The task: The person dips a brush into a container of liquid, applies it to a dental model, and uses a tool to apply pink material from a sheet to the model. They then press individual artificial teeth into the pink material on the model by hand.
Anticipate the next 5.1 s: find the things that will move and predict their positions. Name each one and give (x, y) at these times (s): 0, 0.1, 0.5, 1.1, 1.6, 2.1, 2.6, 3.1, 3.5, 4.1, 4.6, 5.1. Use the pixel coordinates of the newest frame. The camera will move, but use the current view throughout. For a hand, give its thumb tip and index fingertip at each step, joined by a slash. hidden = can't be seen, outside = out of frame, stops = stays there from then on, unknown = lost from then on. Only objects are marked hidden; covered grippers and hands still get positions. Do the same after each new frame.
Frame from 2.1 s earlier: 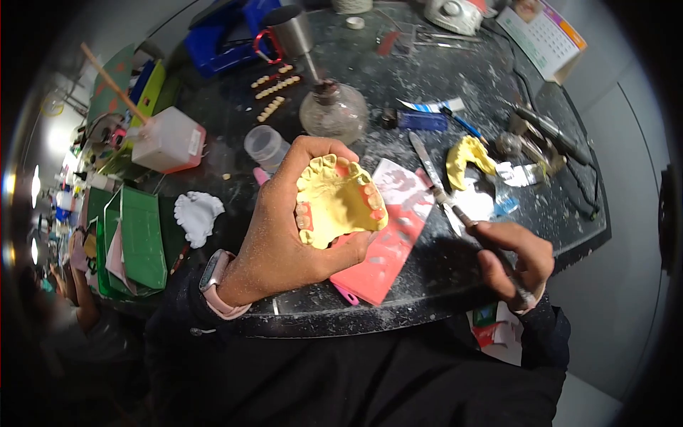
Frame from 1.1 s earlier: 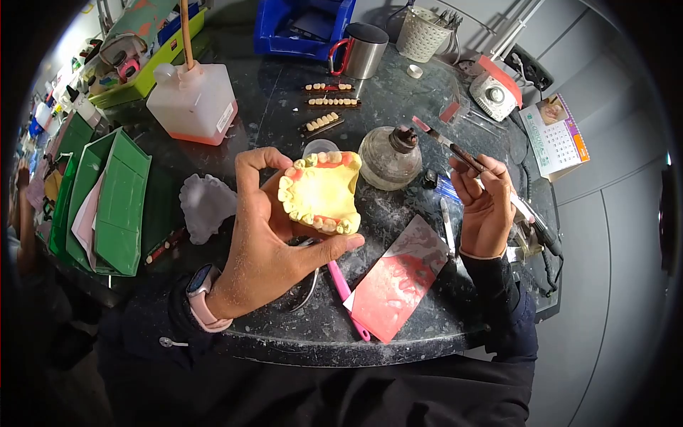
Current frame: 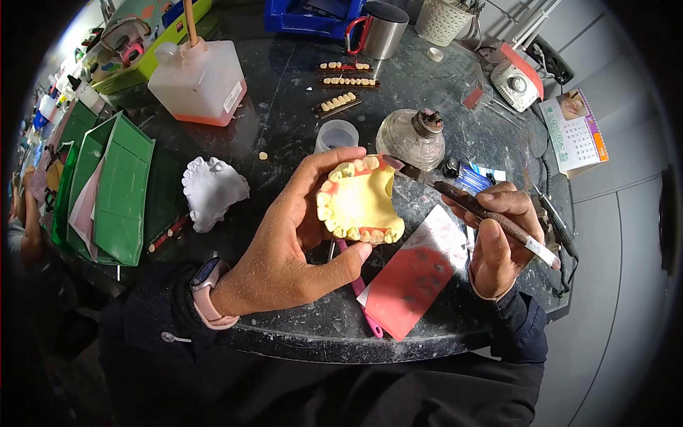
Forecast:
wax knife with brown wooden handle: (477, 207) (477, 209) (474, 216) (475, 221) (479, 212) (474, 212) (472, 214) (470, 216) (472, 210) (472, 205) (460, 198) (479, 180)
left hand: (369, 252)/(361, 153) (369, 254)/(362, 156) (364, 251)/(361, 152) (359, 251)/(359, 150) (351, 243)/(355, 154) (343, 241)/(357, 163) (350, 240)/(359, 165) (346, 239)/(357, 163) (344, 233)/(343, 153) (352, 239)/(345, 155) stops
right hand: (485, 221)/(481, 201) (483, 224)/(481, 204) (479, 233)/(478, 212) (485, 241)/(484, 215) (501, 241)/(491, 210) (493, 230)/(477, 218) (490, 240)/(475, 221) (489, 233)/(472, 218) (495, 229)/(483, 209) (498, 223)/(480, 200) (490, 212)/(468, 192) (519, 201)/(493, 175)

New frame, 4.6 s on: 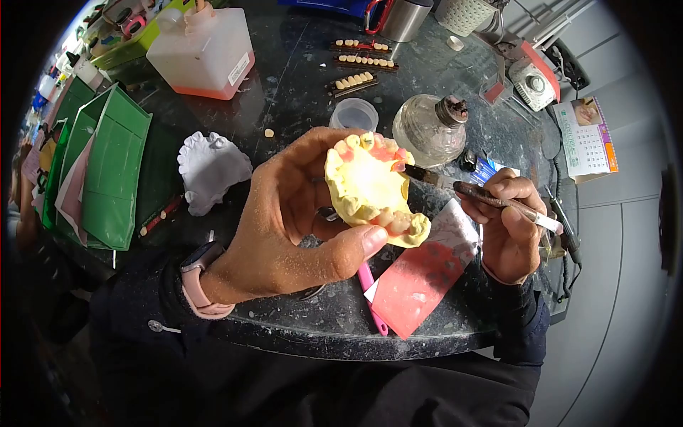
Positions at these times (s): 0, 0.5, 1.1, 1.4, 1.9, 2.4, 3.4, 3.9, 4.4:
yellow upper dental model with pink wax and teeth: (372, 188) (375, 184) (365, 151) (364, 162) (345, 162) (352, 173) (346, 168) (264, 79) (182, 11)
wax knife with brown wooden handle: (485, 195) (504, 178) (525, 157) (524, 156) (509, 195) (478, 231) (511, 235) (417, 227) (426, 297)
left hand: (374, 237)/(367, 137) (375, 236)/(371, 133) (373, 198)/(360, 105) (366, 202)/(362, 108) (292, 122)/(355, 136) (313, 129)/(375, 160) (289, 127)/(356, 137) (178, 83)/(294, 39) (199, 22)/outside
right hand: (514, 213)/(491, 189) (541, 204)/(518, 174) (542, 177)/(529, 153) (540, 174)/(527, 151) (536, 218)/(513, 191) (485, 246)/(473, 230) (507, 254)/(508, 237) (444, 230)/(430, 218) (300, 146)/(289, 137)

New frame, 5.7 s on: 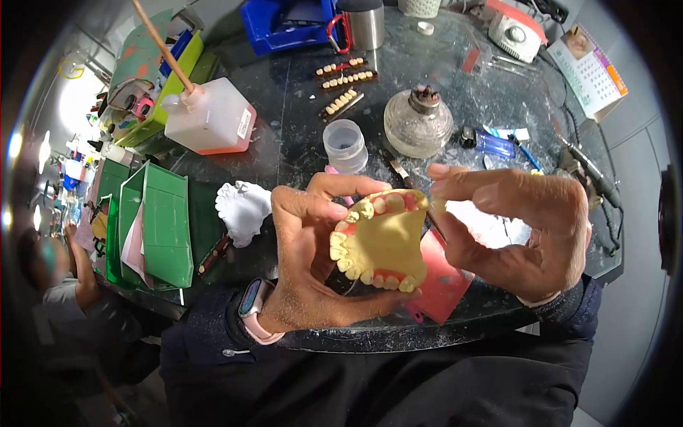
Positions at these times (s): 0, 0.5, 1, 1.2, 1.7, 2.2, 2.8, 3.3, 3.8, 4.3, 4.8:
yellow upper dental model with pink wax and teeth: (382, 240) (386, 250) (389, 251) (391, 249) (395, 242) (388, 241) (380, 248) (380, 247) (379, 246) (396, 251) (386, 239)
left hand: (405, 309)/(351, 205) (396, 293)/(351, 226) (396, 292)/(357, 228) (406, 297)/(371, 229) (405, 285)/(372, 216) (405, 311)/(361, 212) (400, 297)/(356, 224) (404, 296)/(361, 229) (401, 293)/(364, 229) (400, 286)/(359, 247) (397, 301)/(356, 212)
right hand: (448, 226)/(477, 192) (425, 248)/(422, 215) (425, 243)/(425, 206) (427, 239)/(430, 196) (442, 237)/(443, 168) (429, 238)/(472, 119) (442, 236)/(445, 177) (436, 240)/(440, 178) (438, 239)/(450, 172) (452, 267)/(477, 236) (459, 252)/(514, 185)

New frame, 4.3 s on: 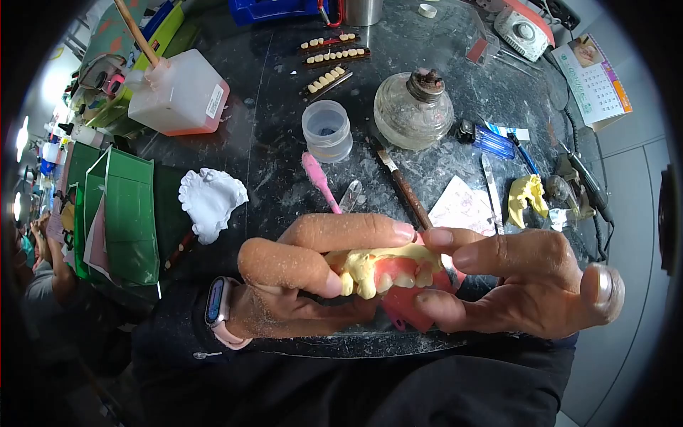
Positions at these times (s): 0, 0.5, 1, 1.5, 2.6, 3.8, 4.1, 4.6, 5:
yellow upper dental model with pink wax and teeth: (388, 271) (378, 258) (369, 245) (369, 246) (348, 209) (346, 231) (345, 234) (346, 234) (347, 288)
left hand: (387, 303)/(346, 272) (384, 318)/(343, 227) (375, 309)/(350, 199) (373, 311)/(352, 196) (352, 270)/(337, 125) (371, 273)/(340, 135) (371, 275)/(339, 136) (372, 276)/(341, 143) (367, 297)/(323, 263)
right hand: (447, 283)/(501, 280) (457, 268)/(557, 225) (431, 240)/(543, 127) (432, 240)/(539, 127) (406, 245)/(510, 125) (398, 273)/(408, 156) (399, 279)/(396, 166) (406, 283)/(399, 167) (394, 321)/(376, 245)

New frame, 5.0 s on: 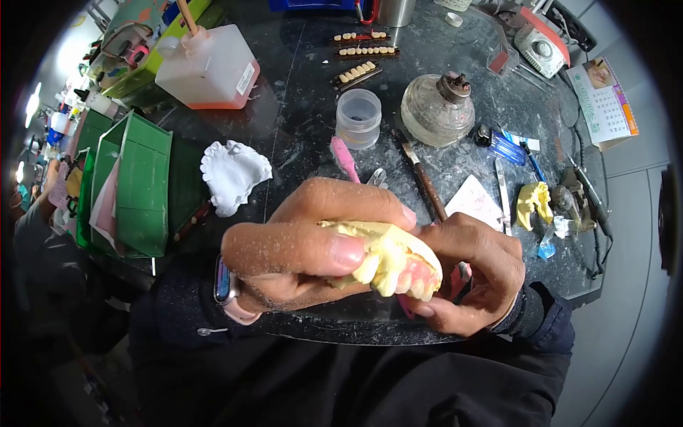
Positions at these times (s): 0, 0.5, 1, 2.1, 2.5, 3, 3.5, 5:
yellow upper dental model with pink wax and teeth: (384, 258) (370, 272) (367, 266) (390, 204) (400, 196) (387, 188) (370, 151) (375, 165)
yellow horseshoe-shaped lower dental model: (534, 202) (534, 202) (534, 202) (534, 202) (534, 202) (534, 202) (532, 204) (525, 231)
left hand: (391, 276)/(384, 219) (388, 264)/(365, 227) (388, 261)/(365, 227) (404, 275)/(395, 120) (410, 275)/(406, 125) (398, 275)/(375, 112) (365, 226)/(371, 89) (308, 128)/(385, 140)
right hand: (418, 299)/(413, 219) (407, 294)/(408, 253) (406, 298)/(408, 251) (428, 240)/(433, 212) (439, 226)/(435, 208) (443, 234)/(453, 228) (516, 234)/(545, 188) (515, 272)/(531, 202)

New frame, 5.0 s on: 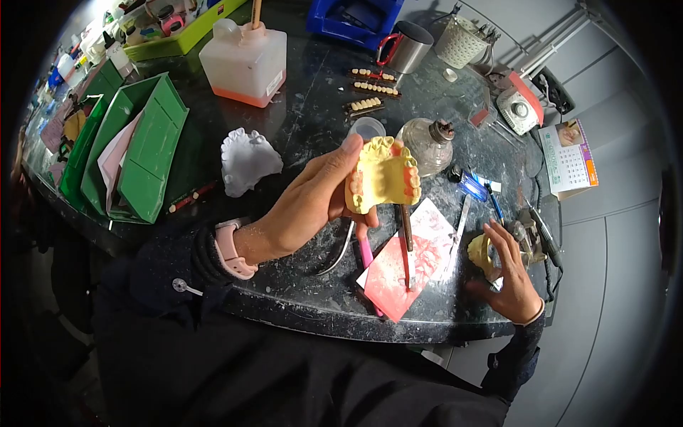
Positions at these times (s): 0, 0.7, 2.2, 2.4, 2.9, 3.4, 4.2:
yellow upper dental model with pink wax and teeth: (382, 174) (404, 216) (422, 280) (423, 278) (420, 256) (419, 250) (417, 245)
yellow horseshoe-shaped lower dental model: (482, 253) (436, 256) (455, 299) (457, 297) (445, 288) (440, 282) (436, 277)
left hand: (344, 135)/(389, 159) (390, 209)/(407, 179) (398, 344)/(435, 251) (400, 342)/(439, 250) (392, 324)/(435, 227) (395, 312)/(428, 218) (397, 297)/(424, 216)
right hand: (473, 284)/(489, 227) (378, 293)/(474, 230) (404, 293)/(436, 323) (405, 289)/(440, 321) (395, 274)/(433, 291) (397, 283)/(441, 286) (407, 276)/(438, 275)

